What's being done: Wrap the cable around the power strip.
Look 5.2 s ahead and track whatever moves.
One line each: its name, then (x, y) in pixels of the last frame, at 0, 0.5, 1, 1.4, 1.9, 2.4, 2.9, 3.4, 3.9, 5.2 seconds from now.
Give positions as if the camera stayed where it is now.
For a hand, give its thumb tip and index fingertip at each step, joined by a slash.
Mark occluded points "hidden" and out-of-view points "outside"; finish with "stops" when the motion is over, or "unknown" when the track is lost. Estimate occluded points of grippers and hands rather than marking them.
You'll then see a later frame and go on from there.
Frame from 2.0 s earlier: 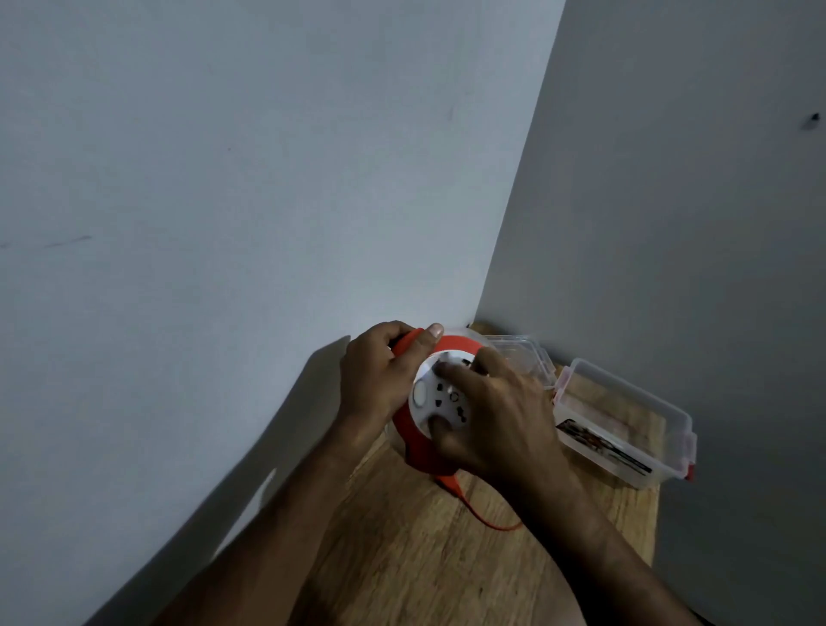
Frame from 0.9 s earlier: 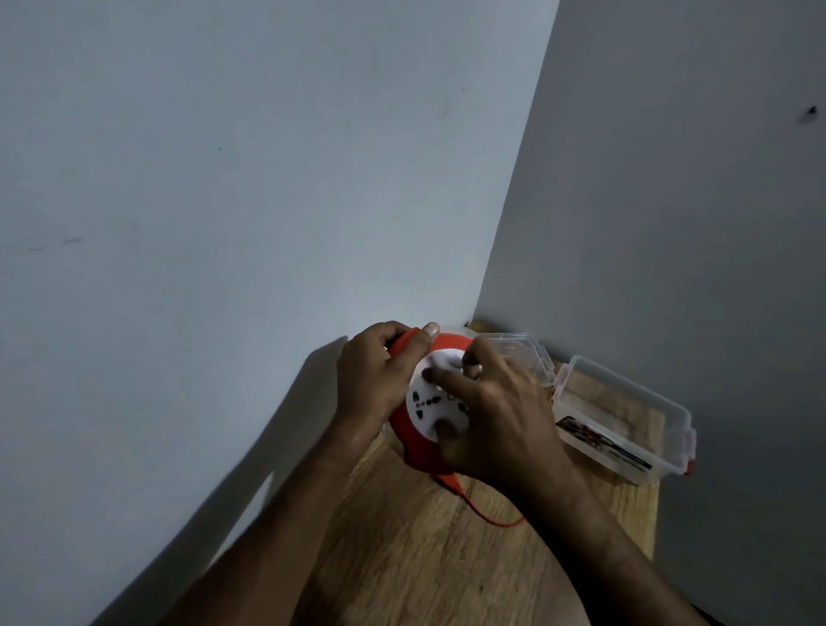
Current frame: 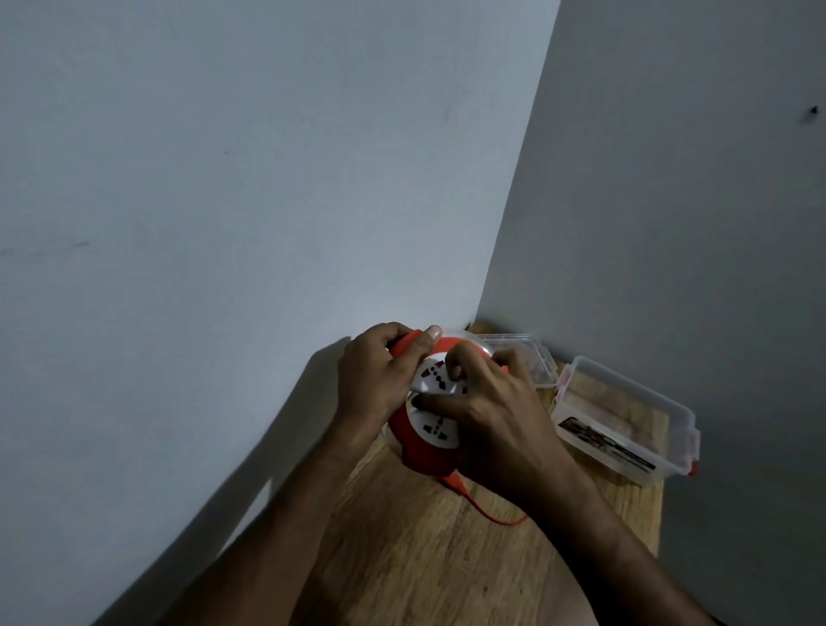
right hand: (432, 448)/(421, 394) (430, 438)/(448, 382) (456, 450)/(423, 413) (445, 451)/(427, 389) (439, 431)/(435, 381) (437, 435)/(433, 381) (443, 451)/(430, 395) (446, 453)/(422, 406) (429, 423)/(442, 376) (416, 415)/(444, 373)

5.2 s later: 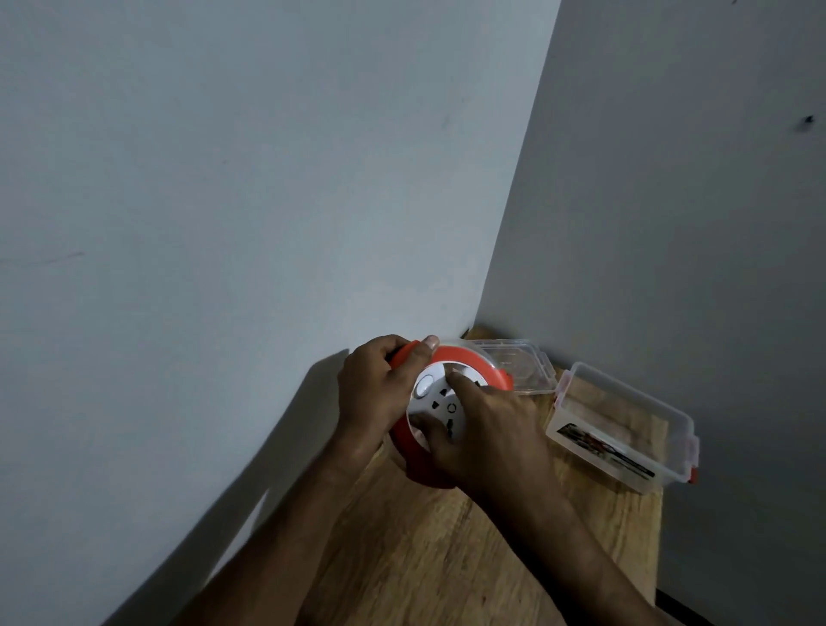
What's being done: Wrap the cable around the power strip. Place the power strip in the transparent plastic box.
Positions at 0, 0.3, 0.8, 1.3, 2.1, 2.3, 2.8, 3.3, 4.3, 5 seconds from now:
round red and white power strip reel: (449, 409) (446, 410) (450, 408) (454, 402) (454, 387) (457, 387) (453, 401) (433, 457) (405, 494) (405, 495)
left hand: (427, 334)/(421, 356) (429, 336)/(421, 356) (433, 334)/(425, 352) (425, 332)/(420, 358) (409, 330)/(407, 351) (419, 330)/(408, 343) (403, 352)/(412, 380) (399, 419)/(394, 414) (388, 467)/(379, 453) (385, 468)/(375, 451)
right hand: (415, 422)/(443, 380) (461, 473)/(423, 419) (432, 440)/(436, 385) (425, 423)/(446, 380) (427, 387)/(452, 350) (429, 389)/(452, 350) (482, 382)/(498, 358) (456, 443)/(471, 417) (427, 481)/(439, 459) (429, 479)/(446, 456)

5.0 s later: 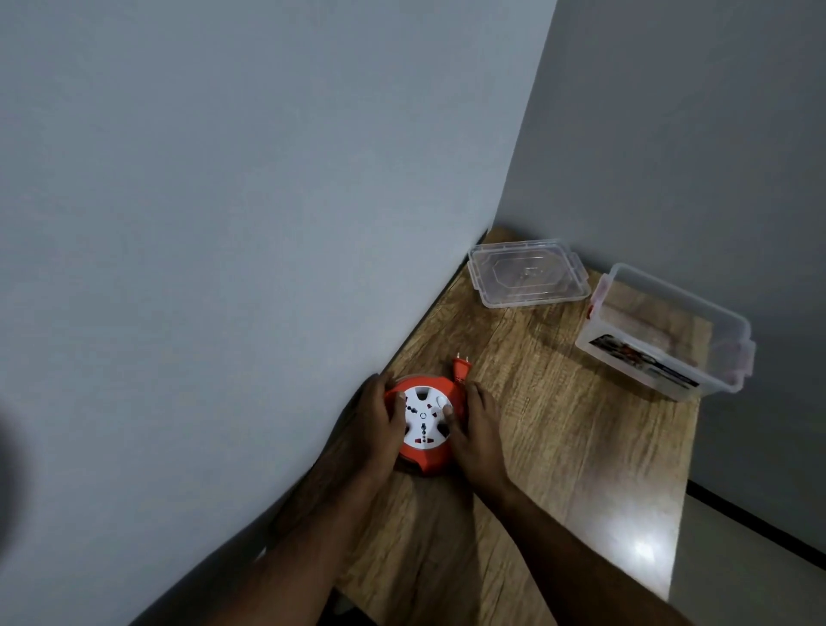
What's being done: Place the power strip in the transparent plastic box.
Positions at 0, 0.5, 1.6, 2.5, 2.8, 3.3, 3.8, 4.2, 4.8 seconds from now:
transparent plastic box with red latches: (663, 333) (663, 333) (666, 325) (629, 410) (607, 442) (604, 450) stops
left hand: (400, 392)/(388, 374) (476, 354)/(466, 346) (607, 306)/(598, 292) (563, 394)/(556, 367) (540, 426)/(526, 400) (531, 407)/(510, 377) (421, 374)/(405, 348) (389, 385)/(375, 363) (382, 398)/(369, 373)
right hand: (448, 403)/(466, 377) (583, 393)/(612, 373) (720, 365)/(758, 365) (690, 472)/(741, 473) (665, 511)/(724, 510) (696, 523)/(766, 524) (530, 431)/(570, 401) (444, 413)/(461, 388) (428, 399)/(457, 372)

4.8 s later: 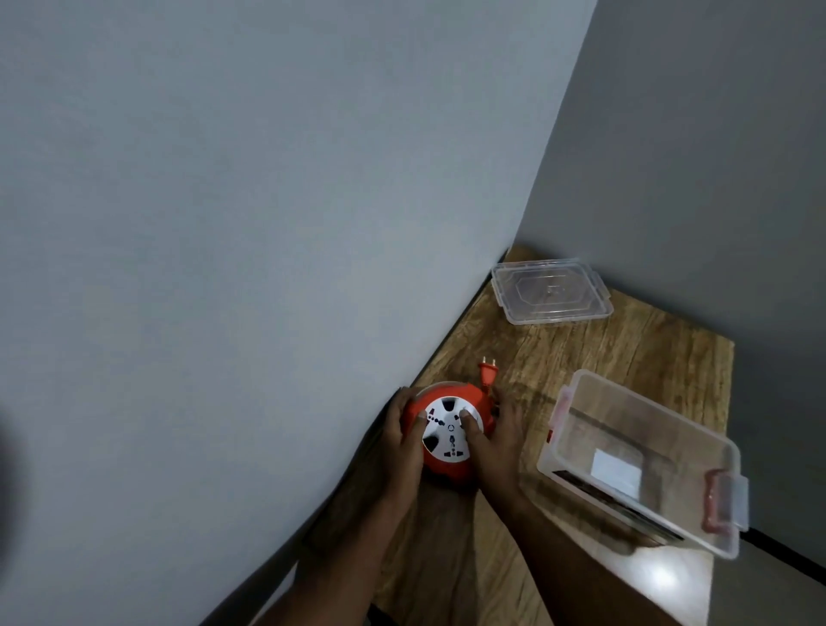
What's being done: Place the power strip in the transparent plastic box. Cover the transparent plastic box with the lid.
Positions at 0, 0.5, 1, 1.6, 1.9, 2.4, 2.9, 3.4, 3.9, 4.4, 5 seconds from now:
round red and white power strip reel: (450, 428) (481, 388) (633, 405) (629, 463) (622, 463) (622, 463) (616, 451) stops
transparent plastic lid: (551, 290) (551, 290) (551, 290) (551, 290) (551, 290) (551, 290) (551, 290) (551, 290) (551, 289) (545, 294) (580, 301)
left hand: (421, 410)/(407, 385) (454, 363)/(435, 334) (609, 372)/(607, 333) (611, 431)/(625, 404) (610, 427)/(615, 402) (638, 434)/(602, 405) (626, 422)/(614, 370) (552, 300)/(515, 270) (527, 278)/(497, 268) (527, 282)/(497, 268) (550, 286)/(528, 263)
right hand: (465, 411)/(492, 386) (495, 365)/(543, 333) (665, 383)/(779, 375) (663, 442)/(729, 445) (656, 445)/(713, 459) (655, 457)/(729, 462) (663, 409)/(703, 419) (616, 316)/(634, 299) (598, 282)/(608, 274) (586, 275)/(598, 270) (647, 285)/(653, 277)

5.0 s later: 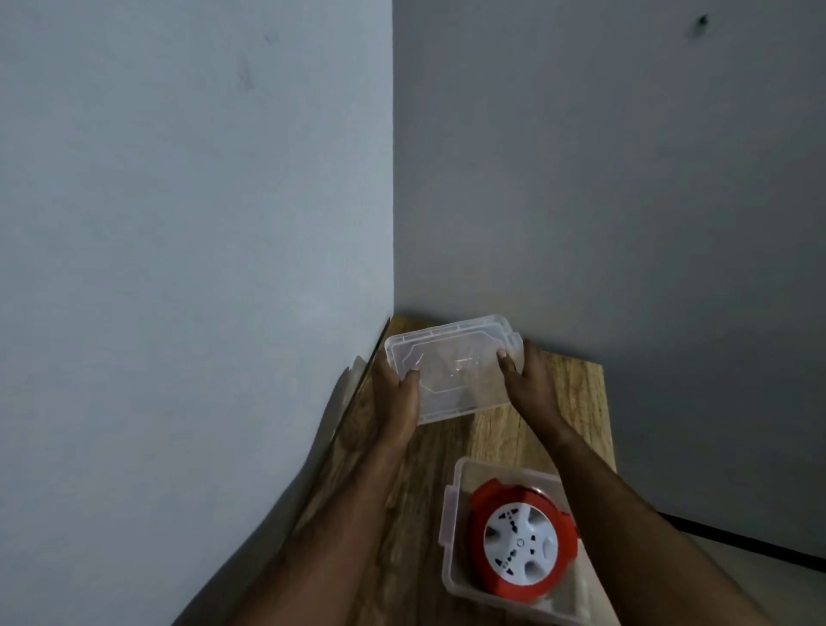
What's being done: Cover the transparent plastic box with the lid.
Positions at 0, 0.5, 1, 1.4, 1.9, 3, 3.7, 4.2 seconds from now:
transparent plastic box with red latches: (529, 543) (529, 543) (529, 543) (529, 543) (529, 543) (504, 523) (488, 504) (488, 504)
transparent plastic lid: (454, 369) (488, 413) (532, 472) (549, 488) (543, 534) (508, 522) (491, 500) (488, 498)
left hand: (415, 368)/(391, 347) (417, 415)/(418, 391) (427, 442)/(432, 414) (460, 466)/(450, 469) (465, 512)/(451, 526) (434, 486)/(425, 494) (476, 495)/(462, 438) (485, 507)/(464, 442)
right hand: (501, 349)/(507, 338) (582, 434)/(580, 395) (635, 507)/(647, 475) (653, 512)/(657, 496) (632, 540)/(635, 531) (589, 531)/(592, 532) (571, 505)/(580, 499) (555, 498)/(554, 507)

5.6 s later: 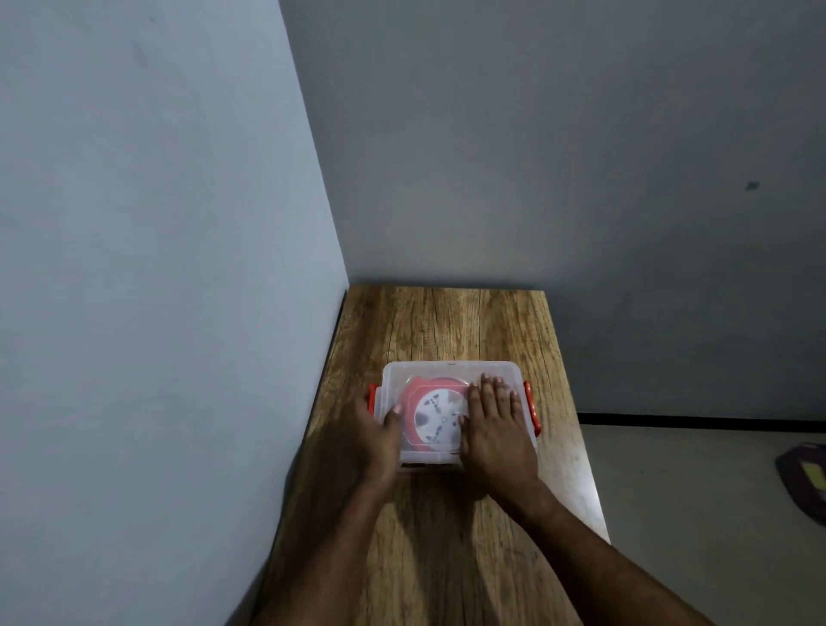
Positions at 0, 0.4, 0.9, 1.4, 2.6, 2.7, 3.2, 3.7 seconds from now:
round red and white power strip reel: (441, 416) (441, 416) (441, 416) (441, 416) (447, 307) (447, 297) stops
transparent plastic box with red latches: (453, 418) (453, 418) (453, 418) (454, 415) (456, 312) (455, 302) (450, 296) (450, 291)
transparent plastic lid: (453, 412) (453, 412) (453, 412) (454, 408) (456, 303) (455, 293) (450, 288) (450, 285)
left hand: (405, 405)/(373, 392) (411, 406)/(381, 377) (449, 414)/(427, 376) (423, 403)/(386, 364) (427, 299)/(411, 300) (427, 291)/(413, 294) (422, 285)/(411, 289) (444, 297)/(428, 272)
right hand: (467, 416)/(479, 384) (468, 415)/(481, 384) (463, 418)/(478, 384) (488, 407)/(527, 379) (483, 301)/(504, 297) (481, 290)/(502, 288) (473, 284)/(493, 282) (456, 293)/(462, 277)

